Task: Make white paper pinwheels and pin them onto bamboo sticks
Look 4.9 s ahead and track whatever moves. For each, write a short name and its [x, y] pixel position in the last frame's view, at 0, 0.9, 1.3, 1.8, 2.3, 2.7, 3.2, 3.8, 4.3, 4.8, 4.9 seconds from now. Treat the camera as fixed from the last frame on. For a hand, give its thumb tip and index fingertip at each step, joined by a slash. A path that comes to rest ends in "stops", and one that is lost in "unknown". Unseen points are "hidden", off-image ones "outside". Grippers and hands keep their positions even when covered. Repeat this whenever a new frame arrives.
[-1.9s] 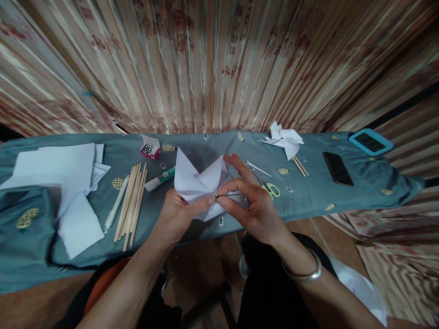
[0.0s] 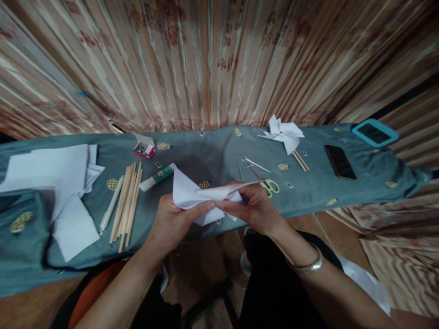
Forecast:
white paper pinwheel: [211, 198] [210, 200] [213, 198] [213, 196] [212, 197] [213, 197] [212, 194] [212, 196] [210, 198] [202, 203] [199, 203]
left hand: [214, 203]/[207, 200] [216, 205]/[206, 202] [218, 203]/[207, 199] [216, 203]/[209, 200] [214, 204]/[209, 200] [213, 204]/[207, 202] [215, 200]/[209, 194] [213, 203]/[208, 201] [213, 205]/[209, 201] [207, 211]/[202, 209] [204, 212]/[201, 209]
right hand: [214, 205]/[216, 206] [215, 209]/[217, 204] [216, 207]/[217, 202] [216, 205]/[217, 203] [216, 205]/[216, 202] [216, 205]/[216, 204] [218, 199]/[218, 201] [218, 204]/[216, 200] [213, 208]/[213, 204] [209, 211]/[206, 206] [205, 212]/[203, 207]

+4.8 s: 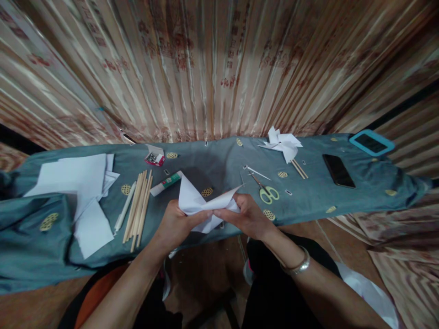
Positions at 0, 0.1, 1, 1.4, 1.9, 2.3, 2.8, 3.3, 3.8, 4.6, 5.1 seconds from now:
white paper pinwheel: [208, 207] [206, 206] [214, 198] [216, 198] [213, 201] [209, 202] [204, 250] [240, 229] [240, 226] [239, 228] [236, 218]
bamboo stick: hidden hidden hidden hidden hidden hidden [198, 209] [234, 213] [239, 207] [240, 209] [209, 249]
left hand: [213, 213]/[208, 212] [210, 214]/[207, 212] [147, 198]/[148, 199] [146, 196]/[146, 199] [144, 198]/[145, 197] [139, 199]/[142, 196] [203, 214]/[200, 214] [236, 223]/[227, 223] [240, 217]/[227, 228] [238, 224]/[225, 235] [236, 228]/[228, 228]
right hand: [214, 214]/[212, 210] [211, 214]/[209, 210] [221, 203]/[221, 198] [223, 204]/[221, 198] [220, 206]/[218, 201] [216, 207]/[213, 202] [212, 247]/[208, 249] [256, 225]/[252, 222] [256, 222]/[258, 216] [255, 224]/[254, 218] [255, 216]/[251, 211]

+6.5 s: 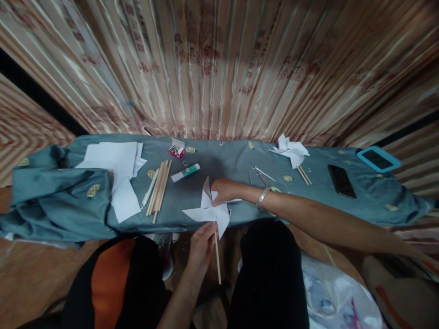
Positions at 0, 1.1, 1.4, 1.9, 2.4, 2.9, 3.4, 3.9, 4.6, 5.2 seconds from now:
left hand: [219, 224]/[215, 223] [218, 224]/[214, 223] [219, 223]/[215, 223] [218, 229]/[217, 225] [217, 229]/[216, 224] [223, 230]/[218, 223] [219, 223]/[219, 223] [214, 229]/[216, 230] [214, 228]/[217, 233] [213, 228]/[214, 237]

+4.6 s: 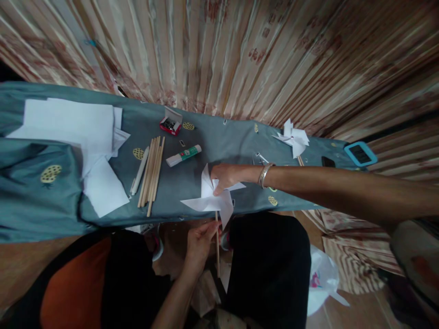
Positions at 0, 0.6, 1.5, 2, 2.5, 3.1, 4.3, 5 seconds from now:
white paper pinwheel: [215, 195] [214, 195] [218, 193] [217, 138] [230, 132] [230, 129] [227, 123] [222, 119]
bamboo stick: [217, 235] [215, 235] [222, 240] [218, 190] [227, 172] [225, 167] [222, 159] [223, 162]
silver thumbtack: hidden hidden [218, 193] [217, 138] [229, 133] [226, 131] [224, 125] [224, 118]
left hand: [222, 222]/[222, 225] [220, 222]/[219, 229] [228, 227]/[225, 225] [230, 177]/[220, 177] [235, 165]/[227, 165] [230, 161]/[228, 164] [226, 155]/[222, 153] [227, 156]/[222, 153]
right hand: [215, 196]/[215, 187] [216, 195]/[213, 191] [214, 181]/[219, 181] [258, 160]/[251, 156] [244, 153]/[241, 156] [235, 154]/[235, 158] [243, 148]/[240, 156] [217, 172]/[216, 175]

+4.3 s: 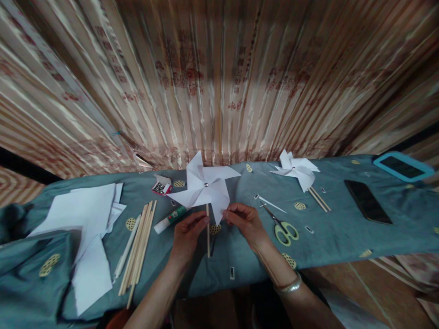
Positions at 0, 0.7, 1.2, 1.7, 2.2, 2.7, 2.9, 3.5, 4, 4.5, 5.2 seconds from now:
white paper pinwheel: [206, 185] [203, 179] [214, 183] [219, 183] [216, 181] [217, 181] [216, 181] [216, 184] [221, 190] [213, 187] [215, 188]
bamboo stick: [208, 221] [209, 226] [211, 227] [214, 221] [212, 217] [213, 218] [213, 218] [211, 227] [210, 231] [207, 224] [208, 234]
silver thumbtack: [206, 185] [203, 179] [214, 183] [219, 183] [215, 181] [216, 181] [216, 180] [216, 184] [220, 190] [213, 185] [215, 186]
left hand: [210, 218]/[209, 213] [210, 221]/[208, 214] [214, 230]/[212, 225] [216, 230]/[215, 224] [214, 228]/[213, 223] [215, 229]/[214, 223] [216, 229]/[214, 224] [214, 233]/[212, 226] [212, 240]/[211, 231] [208, 237]/[207, 230] [211, 240]/[211, 231]
right hand: [222, 212]/[225, 217] [206, 238]/[205, 240] [257, 190]/[254, 193] [247, 198]/[247, 201] [227, 215]/[231, 220] [218, 222]/[219, 224] [221, 221]/[222, 225] [255, 199]/[254, 209] [250, 200]/[248, 201] [234, 217]/[235, 221] [210, 230]/[210, 233]

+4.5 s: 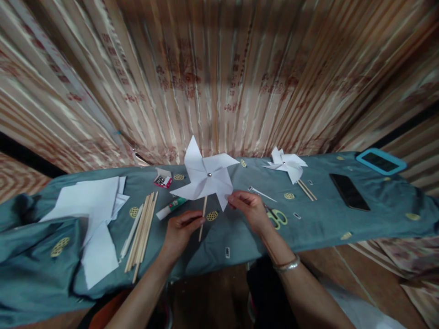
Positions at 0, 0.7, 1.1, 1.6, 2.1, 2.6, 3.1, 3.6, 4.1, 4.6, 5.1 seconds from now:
white paper pinwheel: [209, 175] [212, 175] [207, 178] [206, 185] [195, 182] [197, 181] [199, 182] [204, 187] [198, 182] stops
bamboo stick: [204, 208] [206, 217] [203, 216] [200, 225] [192, 221] [194, 221] [194, 223] [196, 227] [193, 221] [192, 219] [193, 228]
silver thumbtack: [209, 175] [212, 175] [207, 178] [207, 184] [196, 181] [199, 180] [199, 182] [205, 186] [199, 181] stops
left hand: [205, 219]/[204, 214] [208, 221]/[208, 214] [204, 226]/[204, 220] [200, 238]/[199, 231] [193, 234]/[192, 226] [196, 232]/[195, 225] [195, 233]/[196, 227] [195, 238]/[196, 232] [194, 234]/[193, 227] stops
right hand: [227, 198]/[229, 203] [207, 209]/[207, 213] [242, 189]/[240, 202] [230, 195]/[232, 197] [211, 206]/[220, 213] [199, 221]/[205, 221] [191, 231]/[196, 237] [234, 192]/[235, 192] [220, 205]/[225, 207] [207, 216]/[215, 218] [196, 222]/[200, 224]

